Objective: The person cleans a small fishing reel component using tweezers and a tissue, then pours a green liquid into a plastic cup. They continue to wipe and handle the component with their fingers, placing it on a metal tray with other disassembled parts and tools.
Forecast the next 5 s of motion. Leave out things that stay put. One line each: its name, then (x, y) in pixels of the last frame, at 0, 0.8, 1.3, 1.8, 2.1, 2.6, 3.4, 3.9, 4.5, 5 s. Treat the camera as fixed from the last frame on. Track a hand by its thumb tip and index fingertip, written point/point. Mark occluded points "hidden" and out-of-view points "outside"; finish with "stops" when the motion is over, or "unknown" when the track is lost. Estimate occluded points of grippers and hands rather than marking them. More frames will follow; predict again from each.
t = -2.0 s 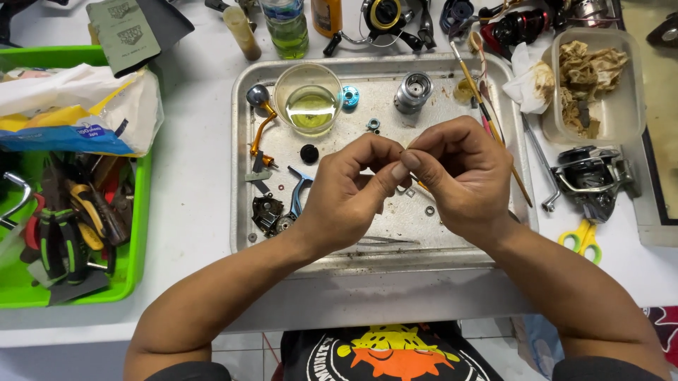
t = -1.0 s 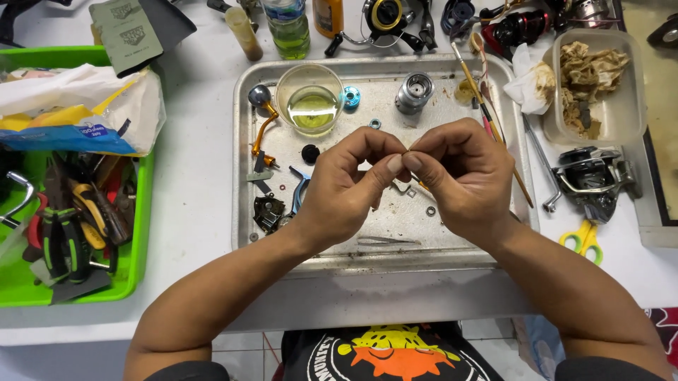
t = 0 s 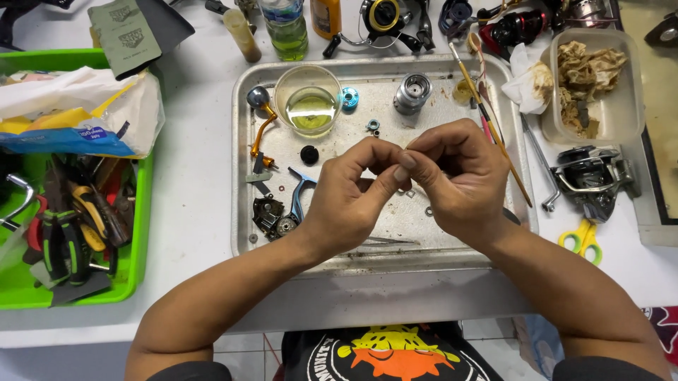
small dark scrap of sandpaper: hidden hidden (409, 144) (404, 147) (403, 148) hidden hidden hidden (408, 162) hidden
left hand: (406, 169)/(409, 166) (399, 162)/(400, 164) (396, 155)/(403, 152) (406, 166)/(407, 165) (405, 165)/(405, 165) (405, 166)/(403, 166) (407, 171)/(408, 172) (407, 172)/(408, 173) (399, 166)/(406, 170) (405, 176)/(408, 178)
right hand: (403, 161)/(419, 152) (402, 160)/(419, 153) (415, 148)/(426, 141) (406, 154)/(421, 146) (406, 155)/(421, 148) (404, 158)/(421, 151) (406, 158)/(423, 152) (406, 151)/(423, 146) (413, 167)/(427, 156) (404, 174)/(419, 162)

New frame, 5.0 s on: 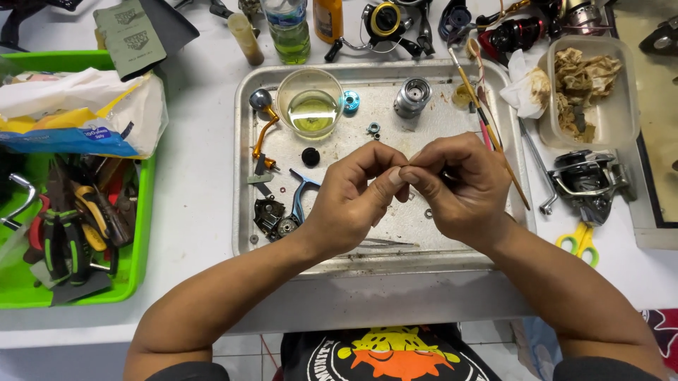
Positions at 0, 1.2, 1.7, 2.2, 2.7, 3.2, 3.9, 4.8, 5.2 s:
tiny metal reel component: (404, 167) (402, 165) (400, 166) (400, 162) (399, 165) (410, 175) (401, 169) (406, 137) (401, 97)
left hand: (408, 178)/(410, 179) (405, 169)/(412, 177) (405, 168)/(412, 177) (403, 164)/(409, 172) (403, 164)/(412, 173) (404, 168)/(415, 176) (402, 169)/(413, 176) (407, 146)/(414, 147) (406, 99)/(413, 104)
right hand: (407, 176)/(422, 164) (403, 163)/(415, 157) (403, 162)/(416, 157) (400, 157)/(411, 152) (400, 159)/(412, 154) (436, 135)/(444, 128) (400, 164)/(412, 157) (416, 122)/(424, 118) (398, 90)/(409, 85)

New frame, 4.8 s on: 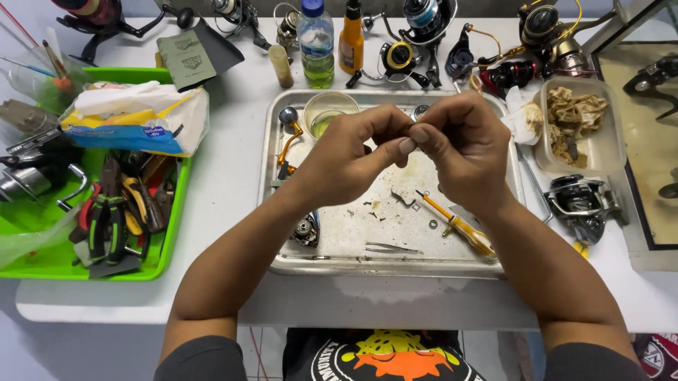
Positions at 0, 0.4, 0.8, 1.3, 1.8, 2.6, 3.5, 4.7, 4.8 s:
tiny metal reel component: (411, 135) (409, 106) (403, 106) (400, 112) (398, 113) (400, 117) (401, 119) stops
left hand: (412, 141)/(417, 143) (412, 107)/(417, 112) (405, 107)/(410, 115) (401, 118)/(408, 125) (400, 116)/(406, 125) (395, 115)/(405, 123) (399, 119)/(404, 128) (400, 124)/(404, 132) (400, 124)/(404, 133)
right hand: (419, 124)/(426, 122) (406, 99)/(415, 96) (404, 95)/(410, 95) (398, 107)/(404, 106) (401, 108)/(406, 107) (416, 99)/(423, 98) (405, 111)/(412, 109) (400, 119)/(410, 116) (400, 118)/(410, 115)

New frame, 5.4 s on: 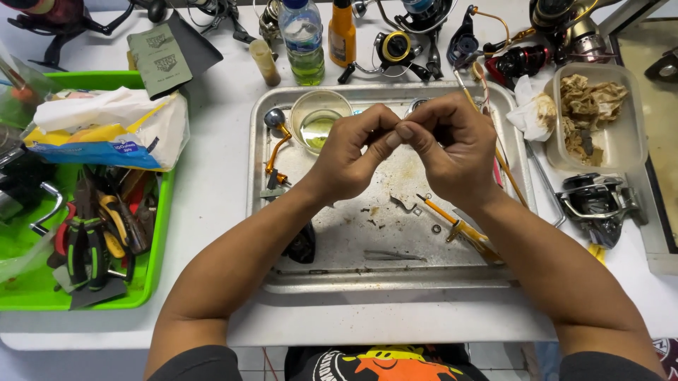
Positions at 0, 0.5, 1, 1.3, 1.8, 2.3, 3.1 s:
right hand: (402, 124)/(411, 122) (402, 123)/(410, 121) (404, 119)/(413, 118) (405, 118)/(413, 117) (401, 116)/(409, 115) (402, 114)/(410, 116) (419, 114)/(428, 114)

